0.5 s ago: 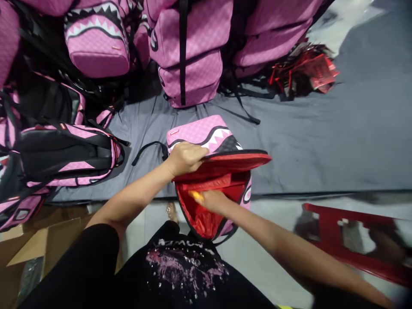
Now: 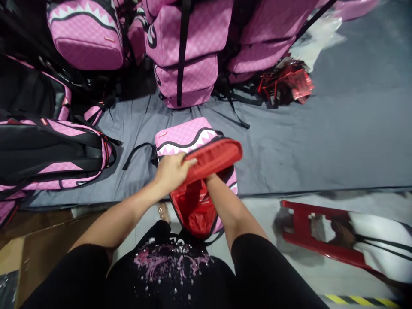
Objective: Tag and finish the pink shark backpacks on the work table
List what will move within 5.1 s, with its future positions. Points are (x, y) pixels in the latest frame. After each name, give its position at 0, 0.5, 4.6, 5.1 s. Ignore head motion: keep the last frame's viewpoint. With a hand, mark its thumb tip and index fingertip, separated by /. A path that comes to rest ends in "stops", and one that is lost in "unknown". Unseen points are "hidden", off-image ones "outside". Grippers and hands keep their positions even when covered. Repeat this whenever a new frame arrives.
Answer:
pink shark backpack: (195, 176) (198, 173) (301, 134) (301, 134)
pink shark backpack: (53, 154) (53, 154) (53, 154) (27, 167)
left hand: (194, 160)/(187, 169) (191, 149)/(187, 155) unknown

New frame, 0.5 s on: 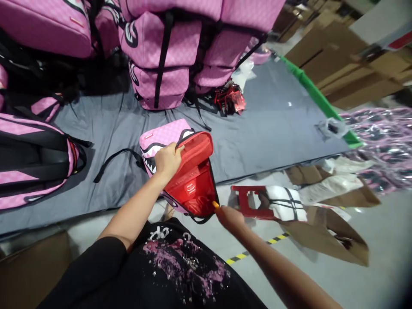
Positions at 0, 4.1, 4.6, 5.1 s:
pink shark backpack: (180, 167) (251, 132) stops
pink shark backpack: (35, 161) (35, 161) outside (124, 178)

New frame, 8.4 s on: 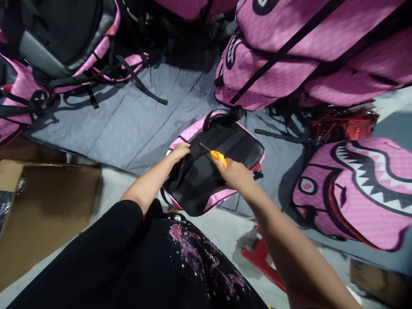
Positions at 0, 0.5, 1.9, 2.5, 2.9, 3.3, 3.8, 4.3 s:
orange air blow gun: (218, 158) (222, 161) (231, 168) (252, 180) (240, 177) (235, 181) (236, 180) (242, 180)
left hand: (188, 154)/(193, 150) (192, 149)/(193, 148) (198, 152)/(201, 149) (201, 153)/(207, 166) (202, 151)/(203, 155) (207, 151)/(207, 151) (206, 153)/(210, 151) (209, 152)/(209, 153)
right hand: (213, 162)/(219, 169) (217, 162)/(222, 171) (225, 169)/(227, 175) (250, 178)/(249, 188) (235, 178)/(234, 185) (231, 180)/(229, 190) (231, 180)/(229, 190) (233, 183)/(232, 183)

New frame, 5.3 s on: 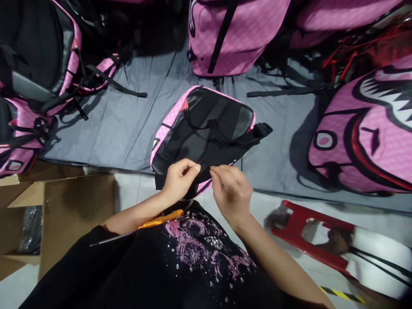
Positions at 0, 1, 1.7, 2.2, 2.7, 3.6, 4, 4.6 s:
pink shark backpack: (202, 137) (200, 139) (198, 141) (194, 145) stops
left hand: (200, 166)/(198, 173) (201, 172)/(200, 178) (201, 178)/(205, 177) (192, 176)/(197, 177) (192, 178)/(199, 176) (186, 177)/(193, 175) (188, 181)/(195, 177) (184, 178)/(191, 176)
right hand: (214, 173)/(210, 169) (213, 181)/(214, 178) (210, 172)/(209, 176) (239, 161)/(238, 166) (207, 175)/(208, 168) (194, 175)/(196, 175) (195, 171)/(197, 174) (229, 159)/(231, 165)

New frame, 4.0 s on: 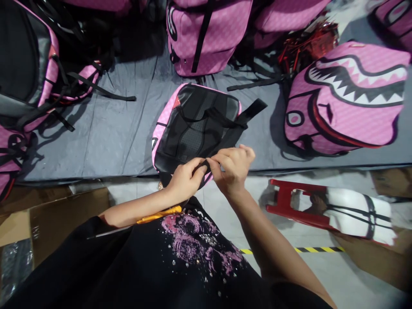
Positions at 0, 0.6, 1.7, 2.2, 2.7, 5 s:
pink shark backpack: (196, 135) (196, 136) (209, 133) (183, 120) stops
left hand: (205, 168)/(209, 164) (201, 166)/(205, 164) (142, 135)/(145, 136) (129, 147)/(136, 147) (92, 185)/(87, 181) (92, 197)/(96, 195)
right hand: (210, 156)/(211, 160) (236, 142)/(237, 147) unknown

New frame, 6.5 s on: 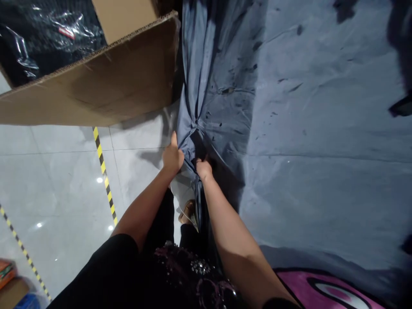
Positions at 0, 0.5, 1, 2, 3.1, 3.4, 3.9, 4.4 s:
pink shark backpack: (328, 292) (328, 292) (328, 292) (328, 292) (328, 292) (328, 292) outside outside
small thread snips: hidden hidden hidden hidden (206, 278) outside outside outside
left hand: (175, 150)/(172, 133) (173, 149)/(173, 135) (172, 147)/(175, 136) (174, 220)/(169, 214) (196, 245)/(200, 234) outside outside unknown
right hand: (197, 160)/(197, 156) (184, 164)/(183, 162) (182, 203)/(186, 199) (181, 227)/(179, 224) (200, 281)/(212, 268) outside outside unknown

